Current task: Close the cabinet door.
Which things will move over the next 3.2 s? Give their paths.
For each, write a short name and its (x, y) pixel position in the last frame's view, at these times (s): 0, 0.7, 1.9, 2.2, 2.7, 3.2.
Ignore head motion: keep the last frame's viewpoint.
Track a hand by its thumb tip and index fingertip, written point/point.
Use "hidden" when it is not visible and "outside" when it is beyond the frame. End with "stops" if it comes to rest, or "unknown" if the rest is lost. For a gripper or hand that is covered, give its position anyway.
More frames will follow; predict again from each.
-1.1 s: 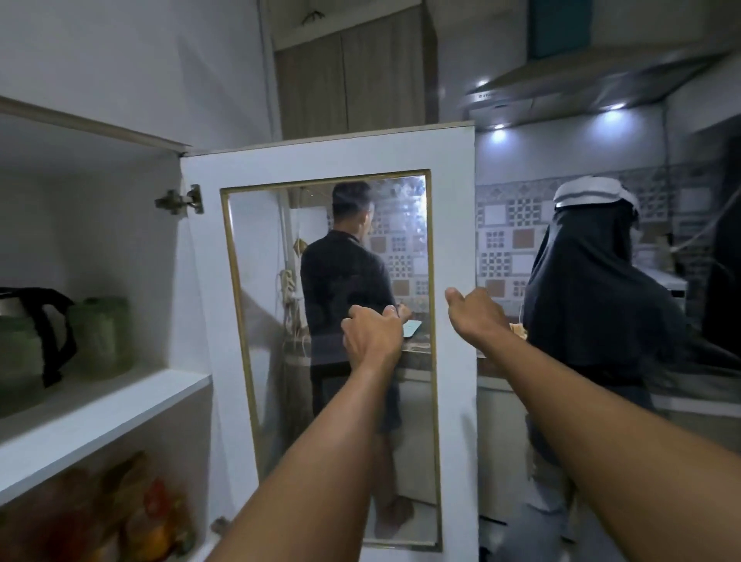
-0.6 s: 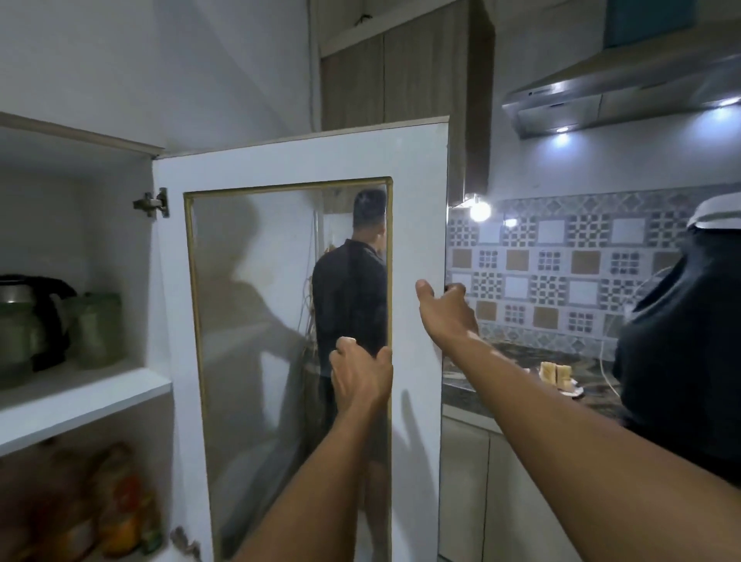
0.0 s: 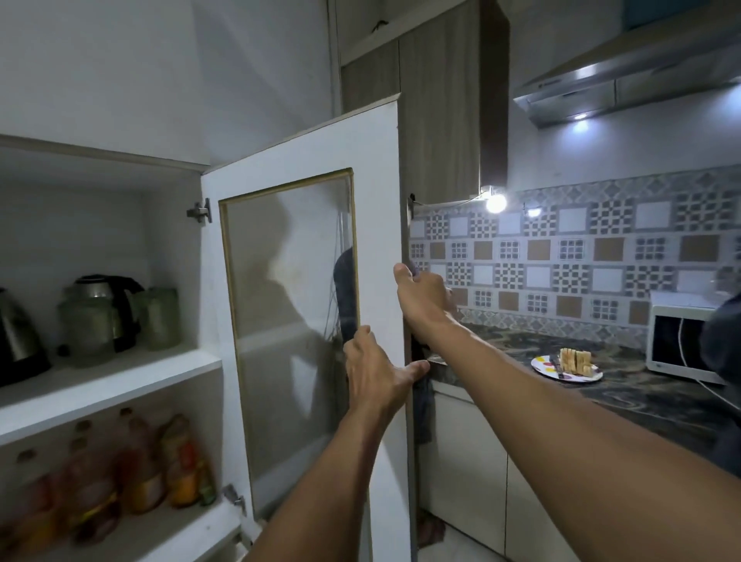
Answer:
wood-framed glass cabinet door: (299, 365) (62, 413) (8, 352) (8, 337) (13, 339) (24, 336)
left hand: (429, 362)/(368, 326) outside outside outside outside outside
right hand: (399, 259)/(395, 291) outside outside outside outside outside

